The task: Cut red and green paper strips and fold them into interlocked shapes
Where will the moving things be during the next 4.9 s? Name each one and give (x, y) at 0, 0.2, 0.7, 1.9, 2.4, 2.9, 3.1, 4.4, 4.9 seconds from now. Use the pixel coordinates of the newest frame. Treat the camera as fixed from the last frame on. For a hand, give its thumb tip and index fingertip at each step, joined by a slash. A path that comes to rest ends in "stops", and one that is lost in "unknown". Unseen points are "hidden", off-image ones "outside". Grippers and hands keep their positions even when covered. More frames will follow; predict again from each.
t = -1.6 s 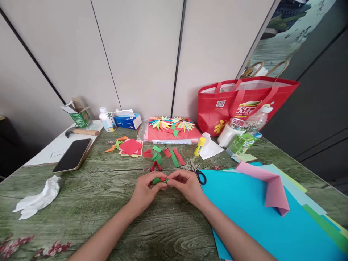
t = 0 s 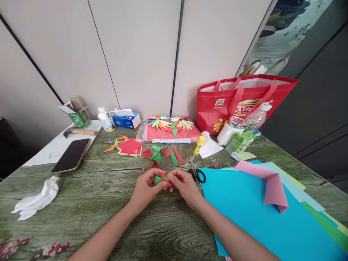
right hand: (168, 174)/(169, 179) (167, 177)/(167, 176) (166, 181)/(169, 183) (167, 179)/(169, 180) (168, 182)/(170, 180) (167, 182)/(169, 179) (166, 183)/(167, 180) (169, 179)/(167, 177) (168, 181)/(167, 177)

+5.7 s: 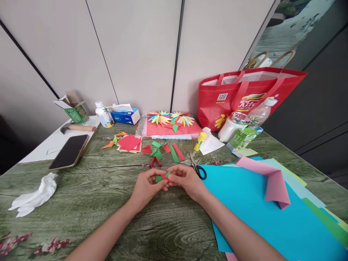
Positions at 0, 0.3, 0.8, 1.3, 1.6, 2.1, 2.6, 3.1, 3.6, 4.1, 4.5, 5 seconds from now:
red and green interlocked paper piece: (163, 177) (163, 176) (164, 174) (163, 184) (163, 183) (164, 180) (165, 176) (166, 179) (165, 176) (166, 182) (164, 181) (160, 175)
left hand: (171, 181)/(167, 176) (170, 180)/(167, 174) (168, 177)/(165, 170) (166, 174)/(164, 180) (166, 173)/(163, 179) (168, 176)/(166, 181) (168, 179)/(169, 174) (167, 179)/(168, 181) (166, 177)/(165, 181) (168, 179)/(168, 183) (168, 176)/(167, 182) (164, 172)/(162, 174)

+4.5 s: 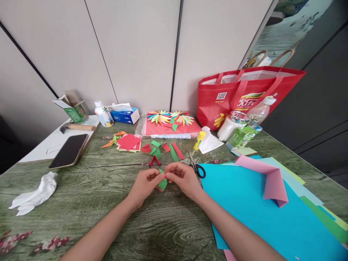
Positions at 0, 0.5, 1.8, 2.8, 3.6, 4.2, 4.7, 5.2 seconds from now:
red and green interlocked paper piece: (163, 180) (160, 174) (160, 177) (161, 176) stops
left hand: (167, 174)/(166, 181) (163, 170)/(161, 173) (163, 173)/(162, 176) (165, 174)/(162, 178) (166, 176)/(164, 177) (166, 180)/(166, 175) (163, 177)/(163, 176) (164, 176)/(161, 174)
right hand: (166, 175)/(166, 171) (163, 181)/(164, 177) (167, 180)/(162, 182) (165, 179)/(165, 180) (166, 179)/(168, 180) (167, 176)/(169, 174) (165, 177)/(169, 172) (165, 176)/(166, 173)

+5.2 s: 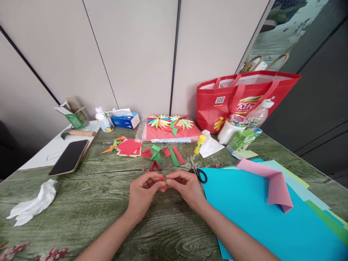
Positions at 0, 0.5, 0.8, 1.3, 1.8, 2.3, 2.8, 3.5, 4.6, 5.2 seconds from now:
red and green interlocked paper piece: (165, 182) (165, 184) (164, 179) (164, 182) (163, 180) (165, 175) (166, 181) (165, 180) (153, 168) (150, 167)
black-handled scissors: (197, 172) (197, 172) (197, 172) (197, 172) (197, 172) (197, 172) (197, 172) (197, 172) (190, 172) (178, 165)
left hand: (166, 182)/(162, 179) (167, 182)/(160, 179) (165, 180)/(159, 173) (164, 180)/(158, 176) (164, 180)/(157, 175) (159, 172)/(163, 172) (169, 182)/(169, 187) (165, 177)/(168, 180) (152, 168)/(155, 168) (149, 166)/(151, 166)
right hand: (167, 182)/(167, 179) (166, 181)/(170, 183) (165, 184)/(166, 178) (166, 182)/(169, 185) (162, 184)/(166, 183) (168, 178)/(169, 174) (167, 180)/(169, 180) (167, 182)/(167, 181) (191, 176)/(187, 166) (182, 165)/(175, 163)

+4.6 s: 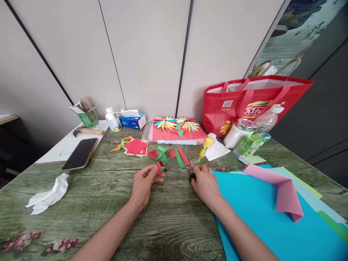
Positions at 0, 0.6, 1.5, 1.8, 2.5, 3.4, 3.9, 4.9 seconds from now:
black-handled scissors: (195, 173) (186, 165) (175, 187) (176, 187) (175, 187) (175, 188) (174, 191) (173, 192)
left hand: (159, 168)/(161, 167) (156, 165)/(158, 165) (158, 167)/(160, 166) (159, 167)/(161, 166) (158, 167)/(161, 166) (161, 167)/(164, 173) (163, 168)/(166, 178) (162, 169)/(163, 175)
right hand: (196, 177)/(192, 167) (189, 165)/(181, 164) (175, 187)/(166, 191) (176, 186)/(165, 189) (176, 186)/(166, 190) (170, 196)/(167, 194) (171, 199)/(175, 203) (167, 197)/(167, 198)

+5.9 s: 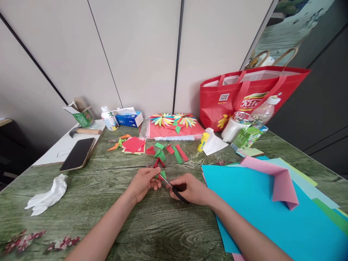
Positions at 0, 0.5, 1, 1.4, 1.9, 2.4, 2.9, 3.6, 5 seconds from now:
red and green interlocked paper piece: (162, 173) (163, 166) (158, 170) (158, 169) (156, 172) (159, 172) (162, 172) (152, 164) (168, 177)
black-handled scissors: (173, 188) (181, 182) (178, 184) (179, 185) (176, 188) (175, 187) (174, 189) (188, 179) (182, 168)
left hand: (164, 169)/(164, 178) (161, 167)/(167, 159) (151, 160)/(165, 166) (148, 161)/(166, 167) (153, 173)/(162, 169) (159, 171)/(164, 167) (163, 171)/(166, 170) (149, 161)/(155, 158) (171, 178)/(175, 171)
right hand: (171, 195)/(169, 197) (175, 185)/(169, 185) (176, 190)/(168, 190) (179, 187)/(170, 190) (177, 193)/(169, 195) (174, 192)/(167, 194) (168, 201)/(169, 196) (186, 187)/(182, 171) (171, 176)/(173, 180)

